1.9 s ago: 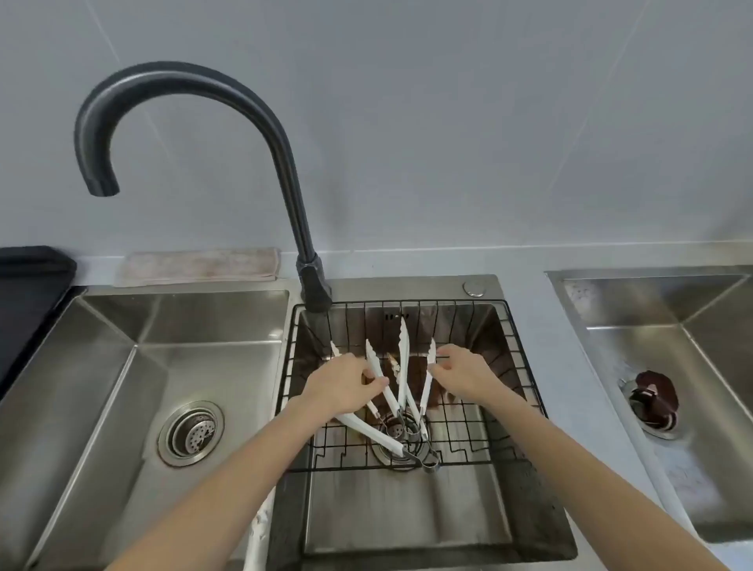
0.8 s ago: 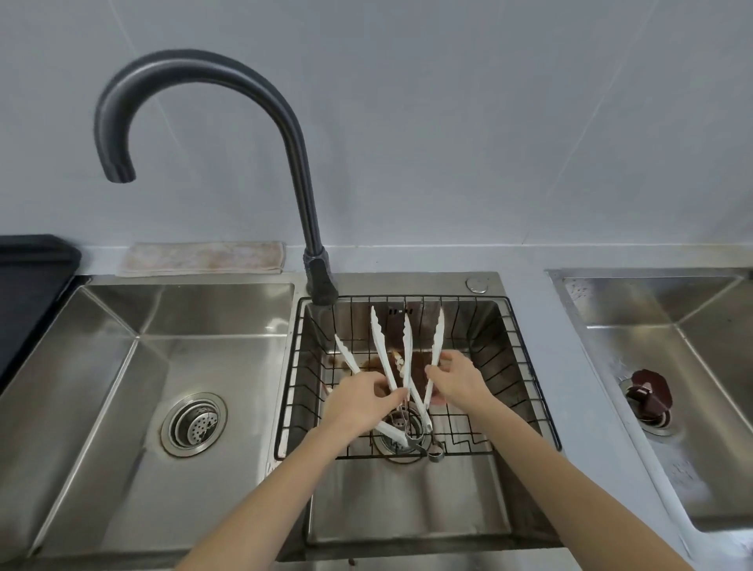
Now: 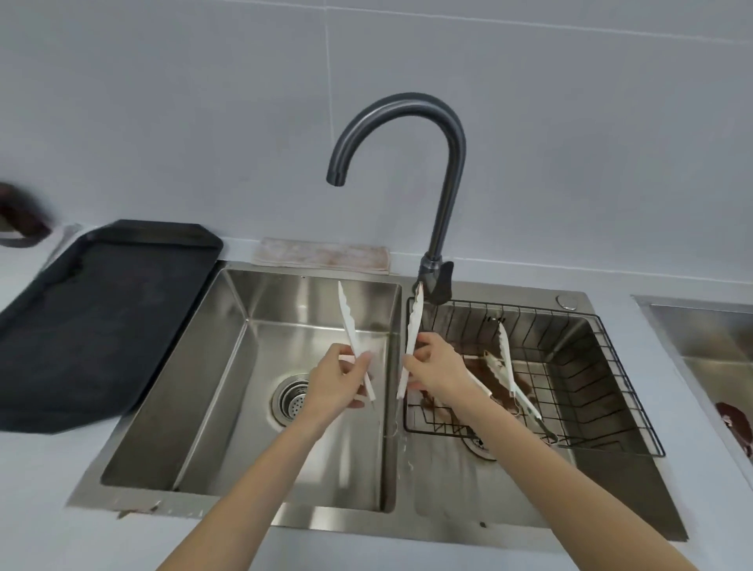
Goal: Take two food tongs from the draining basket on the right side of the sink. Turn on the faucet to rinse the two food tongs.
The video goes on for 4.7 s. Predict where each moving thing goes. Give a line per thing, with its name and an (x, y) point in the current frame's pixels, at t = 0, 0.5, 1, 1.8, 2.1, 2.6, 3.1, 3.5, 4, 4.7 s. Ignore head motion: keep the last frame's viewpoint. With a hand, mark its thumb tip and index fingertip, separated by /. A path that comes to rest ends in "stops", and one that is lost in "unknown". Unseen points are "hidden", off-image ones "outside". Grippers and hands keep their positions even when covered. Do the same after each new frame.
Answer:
white food tongs: (408, 357) (342, 350) (327, 341) (330, 340) (331, 339) (325, 346) (322, 348) (317, 343) (321, 333) (324, 332)
left hand: (365, 349)/(357, 353) (300, 347)/(294, 337) (289, 349)/(298, 350) (296, 351)/(304, 348) (297, 352)/(306, 349) (291, 359)/(298, 355) (288, 360)/(295, 355) (283, 354)/(290, 348) (286, 342)/(292, 335) (289, 345)/(298, 344)
right hand: (396, 355)/(405, 335) (334, 350)/(351, 331) (386, 309)/(393, 307) (438, 273)/(448, 276) (439, 275)/(447, 278) (440, 280)/(449, 286) (430, 283)/(456, 273) (336, 292)/(336, 292) (339, 269)/(326, 286) (340, 270)/(326, 279)

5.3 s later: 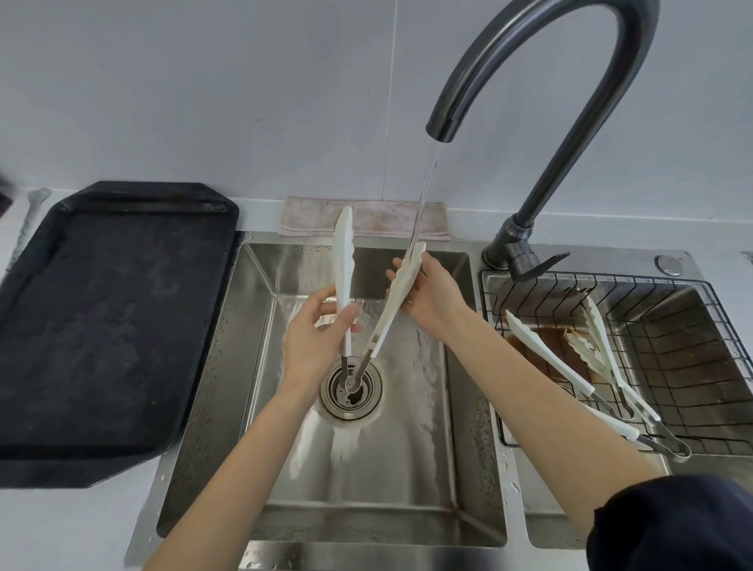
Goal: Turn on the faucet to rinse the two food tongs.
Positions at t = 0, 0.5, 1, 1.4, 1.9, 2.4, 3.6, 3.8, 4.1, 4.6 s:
white food tongs: (389, 312) (389, 303) (403, 315) (420, 327) (438, 316) (455, 309) (455, 340) (439, 344) (423, 340) (423, 312)
left hand: (356, 301)/(341, 282) (362, 310)/(350, 288) (369, 314)/(362, 294) (367, 325)/(384, 325) (400, 319)/(410, 312) (404, 264)/(418, 289) (411, 247)/(419, 260) (400, 239)/(420, 260) (389, 251)/(403, 261) (363, 264)/(375, 271)
right hand: (413, 258)/(392, 258) (406, 256)/(399, 256) (417, 267)/(424, 258) (435, 260)/(443, 252) (438, 241)/(446, 210) (454, 229)/(468, 193) (462, 277)/(450, 277) (451, 278)/(435, 279) (421, 260)/(410, 258) (399, 205)/(406, 216)

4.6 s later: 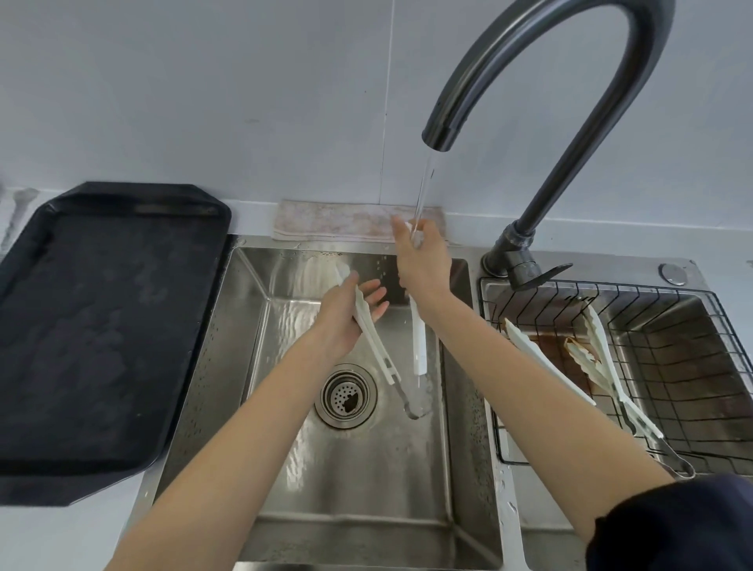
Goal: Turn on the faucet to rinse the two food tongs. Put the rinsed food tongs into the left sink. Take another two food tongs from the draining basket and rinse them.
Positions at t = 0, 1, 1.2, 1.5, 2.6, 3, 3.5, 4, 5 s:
white food tongs: (419, 324) (419, 370) (411, 377) (404, 384) (406, 390) stops
white food tongs: (606, 356) (606, 356) (606, 356) (606, 356) (606, 356) (606, 356) (606, 356) (606, 360) (553, 388)
left hand: (358, 273)/(371, 279) (372, 345)/(363, 326) (371, 352)/(362, 337) (368, 362)/(361, 347) (381, 354)/(377, 315) (468, 350)/(465, 299) (560, 371)/(562, 328) (550, 383)/(555, 356) (481, 371)/(473, 350)
right hand: (395, 213)/(403, 223) (411, 328)/(425, 333) (404, 343)/(418, 346) (403, 361)/(410, 359) (423, 342)/(433, 306) (518, 339)/(520, 295) (613, 350)/(608, 318) (600, 358)/(600, 327) (549, 375)/(552, 353)

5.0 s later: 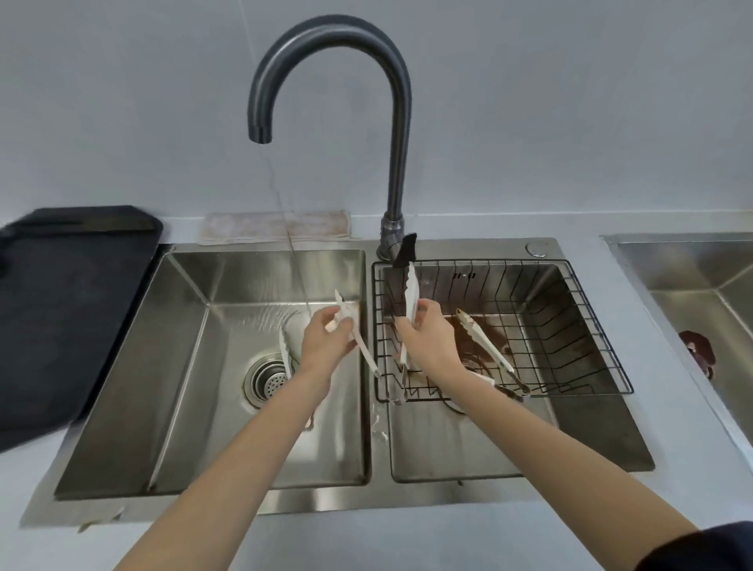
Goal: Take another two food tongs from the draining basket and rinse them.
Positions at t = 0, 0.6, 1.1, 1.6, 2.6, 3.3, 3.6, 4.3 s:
white food tongs: (407, 330) (311, 325) (298, 312) (306, 308) (277, 293) (294, 300) (322, 303) (334, 284)
left hand: (348, 321)/(347, 308) (263, 339)/(265, 337) (259, 325)/(263, 324) (258, 317)/(261, 315) (252, 275)/(238, 252) (277, 274)/(265, 253) (281, 269)/(287, 269) (302, 276)/(306, 277)
right hand: (400, 318)/(411, 305) (309, 290)/(294, 295) (289, 264)/(282, 263) (305, 245)/(287, 256) (306, 248)/(296, 256) (312, 248)/(299, 258) (334, 239)/(324, 245) (296, 214)/(315, 201)

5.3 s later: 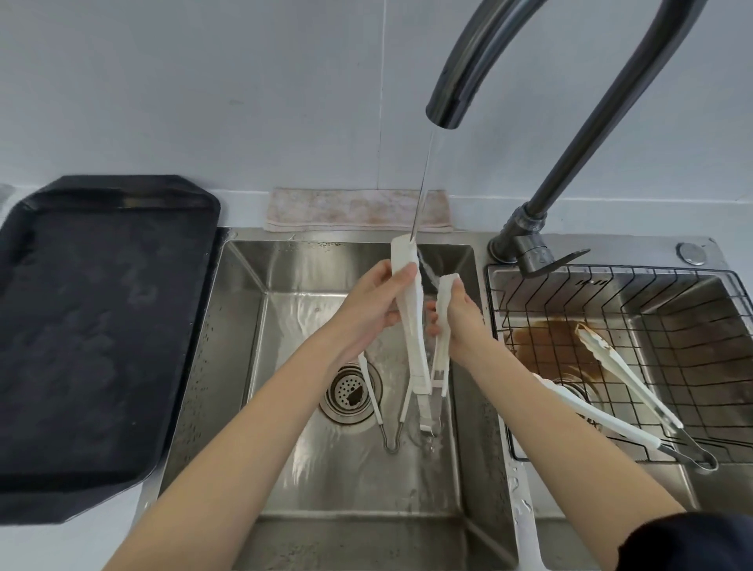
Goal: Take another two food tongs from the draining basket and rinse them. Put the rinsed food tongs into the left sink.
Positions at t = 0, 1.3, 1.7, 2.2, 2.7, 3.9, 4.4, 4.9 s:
white food tongs: (441, 347) (434, 313) (432, 332) (424, 396) (413, 407) stops
white food tongs: (638, 389) (638, 389) (638, 389) (638, 389) (638, 389) (638, 389) (638, 389) (658, 398)
left hand: (413, 261)/(417, 272) (366, 291)/(375, 290) (373, 324)/(356, 293) (361, 380)/(354, 364) (364, 381)/(352, 368) (515, 357)/(495, 318) (603, 399)/(573, 369) (597, 401)/(569, 409)
right hand: (451, 280)/(433, 289) (386, 231)/(393, 240) (418, 264)/(421, 260) (424, 355)/(440, 341) (415, 368)/(429, 366) (554, 351)/(549, 307) (639, 374)/(626, 341) (626, 381)/(613, 364)

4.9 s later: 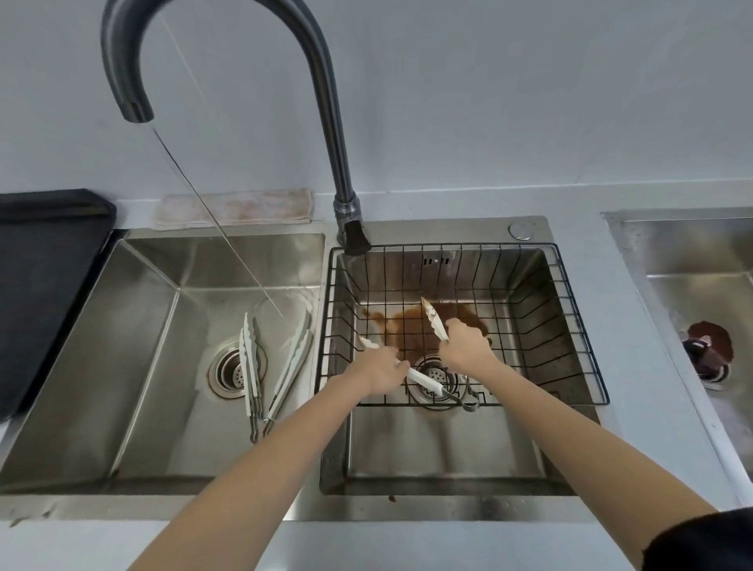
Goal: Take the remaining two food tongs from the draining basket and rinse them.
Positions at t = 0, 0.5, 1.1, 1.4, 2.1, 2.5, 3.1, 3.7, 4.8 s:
white food tongs: (449, 351) (411, 333) (264, 340) (218, 330) (215, 302) (221, 308) (212, 306) (214, 300) (269, 318)
left hand: (405, 358)/(393, 369) (355, 326)/(353, 303) (205, 338)/(189, 310) (170, 319)/(164, 303) (178, 280)/(163, 252) (191, 286)/(174, 249) (172, 311)/(180, 304) (204, 313)/(224, 312) (228, 242)/(241, 249)
right hand: (445, 343)/(446, 331) (401, 322)/(411, 300) (262, 322)/(273, 319) (229, 304)/(241, 306) (243, 272)/(236, 277) (264, 273)/(254, 281) (237, 248)/(237, 254) (211, 250)/(209, 255) (303, 270)/(275, 283)

